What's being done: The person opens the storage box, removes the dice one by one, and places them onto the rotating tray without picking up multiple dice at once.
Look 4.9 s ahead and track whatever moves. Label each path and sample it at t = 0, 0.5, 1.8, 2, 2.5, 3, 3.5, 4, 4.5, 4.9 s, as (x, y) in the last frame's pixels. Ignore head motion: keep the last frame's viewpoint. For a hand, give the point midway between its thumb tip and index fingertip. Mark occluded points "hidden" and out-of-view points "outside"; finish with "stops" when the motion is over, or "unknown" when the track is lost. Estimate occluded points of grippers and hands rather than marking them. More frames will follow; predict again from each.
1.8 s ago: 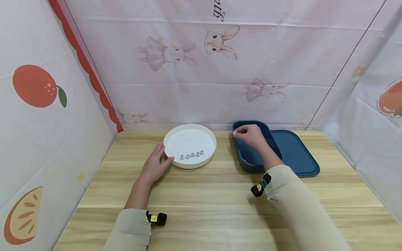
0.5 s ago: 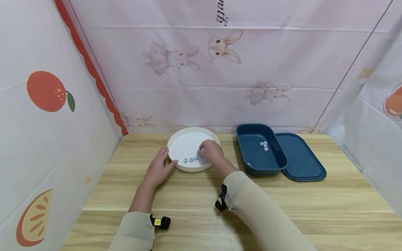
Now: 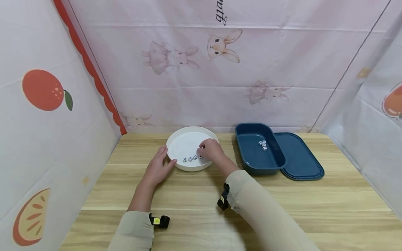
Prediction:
small white die: (260, 143) (260, 143) (254, 145) (253, 145) (252, 146) (251, 148) (250, 151) (242, 138) (211, 142) (207, 149)
right hand: (196, 148) (216, 132) (254, 145) (251, 146) (249, 146) (248, 149) (246, 151) (237, 139) (208, 143) (203, 149)

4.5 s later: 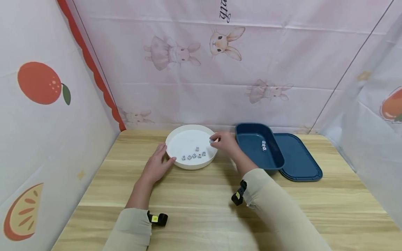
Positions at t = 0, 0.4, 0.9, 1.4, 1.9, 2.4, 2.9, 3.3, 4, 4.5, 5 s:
small white die: (211, 140) (206, 146) stops
small white die: (264, 142) (264, 142) (264, 142) hidden hidden hidden hidden (248, 148) (241, 135) (210, 139) (190, 147)
right hand: (208, 141) (203, 146) (203, 148) (233, 128) (254, 137) (253, 142) (243, 146) (245, 147) (237, 136) (208, 141) (187, 147)

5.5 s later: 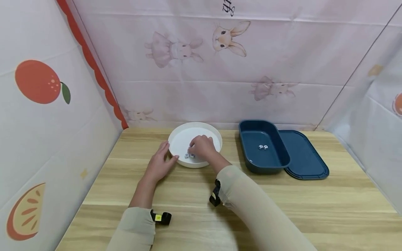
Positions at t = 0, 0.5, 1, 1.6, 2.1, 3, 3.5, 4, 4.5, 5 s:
small white die: (261, 146) (261, 146) (261, 146) hidden hidden (225, 130) (214, 139) (211, 144) stops
right hand: (187, 149) (207, 137) (256, 141) (257, 147) (253, 138) (220, 132) (210, 141) (210, 144) (233, 128) (263, 142)

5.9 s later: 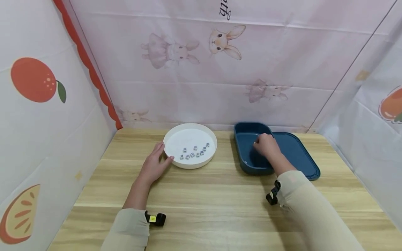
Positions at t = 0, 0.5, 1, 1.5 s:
small white die: (241, 137) (229, 131) (204, 136) (199, 143)
right hand: (253, 145) (225, 132) (200, 137) (195, 143)

